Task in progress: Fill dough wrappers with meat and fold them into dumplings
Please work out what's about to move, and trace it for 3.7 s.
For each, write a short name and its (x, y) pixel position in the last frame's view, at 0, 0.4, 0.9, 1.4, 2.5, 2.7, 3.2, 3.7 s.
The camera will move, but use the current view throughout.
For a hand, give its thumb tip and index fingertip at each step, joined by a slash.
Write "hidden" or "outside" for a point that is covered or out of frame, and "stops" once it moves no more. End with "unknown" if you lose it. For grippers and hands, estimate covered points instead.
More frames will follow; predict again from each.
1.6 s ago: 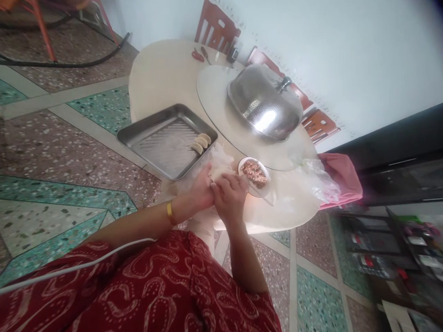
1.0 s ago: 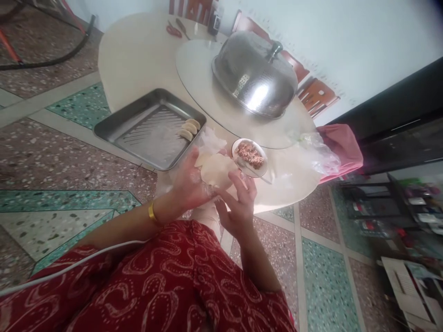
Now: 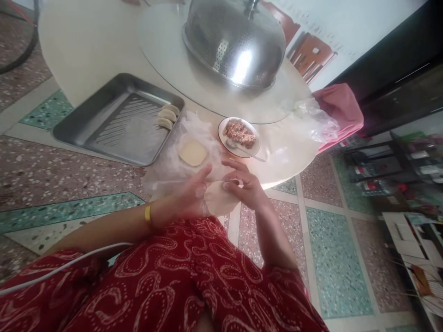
round dough wrapper: (220, 197) (217, 183) (216, 174) (207, 176) (220, 197) (218, 189) (217, 173) (218, 167)
metal spoon: (244, 152) (244, 152) (244, 152) (244, 152) (244, 152) (244, 152) (244, 152) (255, 144)
left hand: (214, 165)/(238, 181) (208, 165)/(229, 168) (202, 152)/(228, 156) (196, 154)/(218, 161) (218, 168)/(236, 181) (214, 170)/(229, 175) (214, 162)/(229, 163) (216, 161)/(227, 157)
right hand: (222, 183)/(220, 182) (225, 165)/(222, 165) (221, 191)/(217, 189) (209, 198)/(205, 193) (223, 185)/(221, 185) (223, 177)/(224, 178) (258, 164)/(257, 161) (263, 149)/(258, 147)

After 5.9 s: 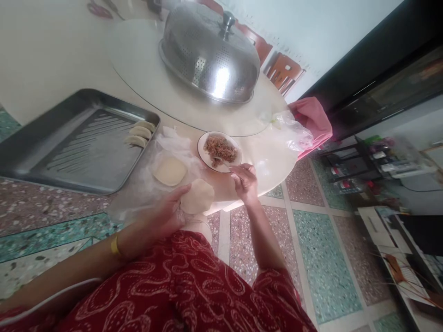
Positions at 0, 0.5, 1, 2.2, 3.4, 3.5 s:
round dough wrapper: hidden hidden (202, 192) (202, 181) (202, 189) (202, 189)
metal spoon: (230, 169) (232, 168) (230, 170) (225, 167) (220, 193) (220, 193)
right hand: (232, 174)/(227, 171) (242, 176)/(237, 171) (244, 175)/(239, 173) (241, 173)/(237, 170) (244, 207)/(239, 203) (243, 208)/(238, 204)

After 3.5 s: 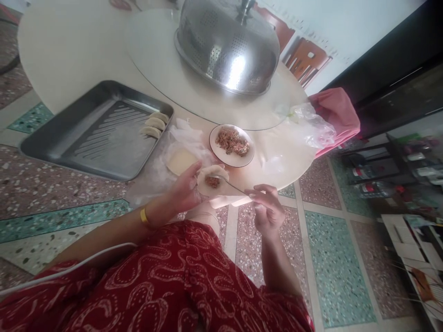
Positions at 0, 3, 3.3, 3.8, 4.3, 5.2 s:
round dough wrapper: (213, 182) hidden (247, 201) (240, 202) (237, 198) (238, 181)
metal spoon: (232, 185) (257, 167) stops
right hand: (254, 203)/(250, 198) (301, 171)/(288, 160) (283, 200)/(259, 182) (274, 200)/(249, 184) (279, 211)/(257, 190) (242, 237)/(236, 209)

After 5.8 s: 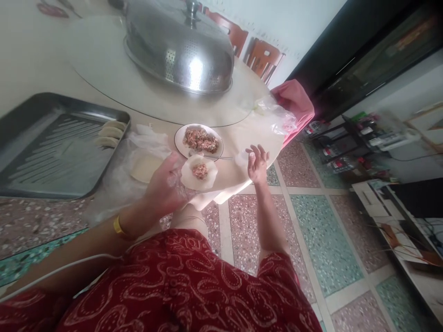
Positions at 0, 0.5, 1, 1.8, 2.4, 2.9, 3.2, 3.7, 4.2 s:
right hand: (253, 153)/(246, 148) (214, 196)/(205, 169) (184, 211)/(180, 182) (193, 219)/(191, 198) (193, 220)/(185, 205) (225, 209)/(218, 190) (219, 208)/(223, 184) (251, 157)/(248, 148) (232, 185)/(221, 166)

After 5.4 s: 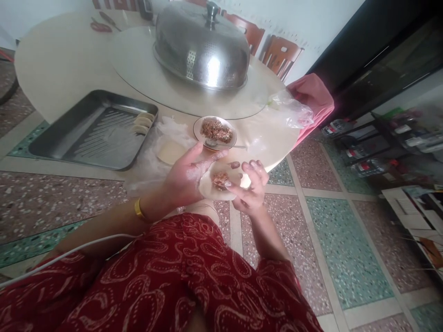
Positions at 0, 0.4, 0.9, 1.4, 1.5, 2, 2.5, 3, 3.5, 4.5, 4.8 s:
round dough wrapper: (220, 182) (217, 182) (220, 180) (219, 178) (219, 179) (221, 177) (221, 169) (218, 169) (218, 169) (212, 173) (211, 173)
left hand: (206, 140)/(236, 151) (210, 153)/(229, 161) (216, 160)/(229, 164) (215, 155)/(225, 159) (216, 155)/(226, 159) (224, 179)/(229, 160) (225, 167)/(225, 147) (216, 162)/(221, 145) (215, 165)/(218, 149) (208, 167)/(207, 174) (209, 169)/(205, 176)
right hand: (226, 187)/(222, 187) (220, 192)/(218, 191) (223, 187)/(221, 185) (219, 189)/(216, 187) (218, 190)/(216, 190) (224, 182)/(221, 180) (221, 172)/(233, 149) (217, 167)/(211, 164) (220, 168)/(219, 168) (215, 174)/(216, 172) (213, 177)/(214, 174)

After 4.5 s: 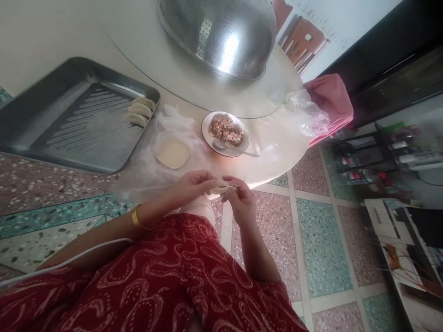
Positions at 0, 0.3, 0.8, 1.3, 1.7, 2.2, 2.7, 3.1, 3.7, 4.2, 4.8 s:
left hand: (218, 181)/(215, 187) (219, 183)/(212, 188) (217, 186)/(218, 191) (223, 189)/(225, 194) (221, 188)/(221, 189) (215, 188)/(212, 193) (214, 185)/(207, 188) (212, 185)/(209, 180) (211, 185)/(208, 187) (215, 186)/(214, 188) (214, 185)/(213, 190)
right hand: (225, 189)/(226, 187) (222, 193)/(224, 189) (217, 193)/(223, 191) (219, 194)/(227, 191) (219, 195)/(227, 195) (219, 195)/(222, 192) (218, 194)/(220, 193) (218, 193)/(219, 192) (216, 194)/(216, 193) stops

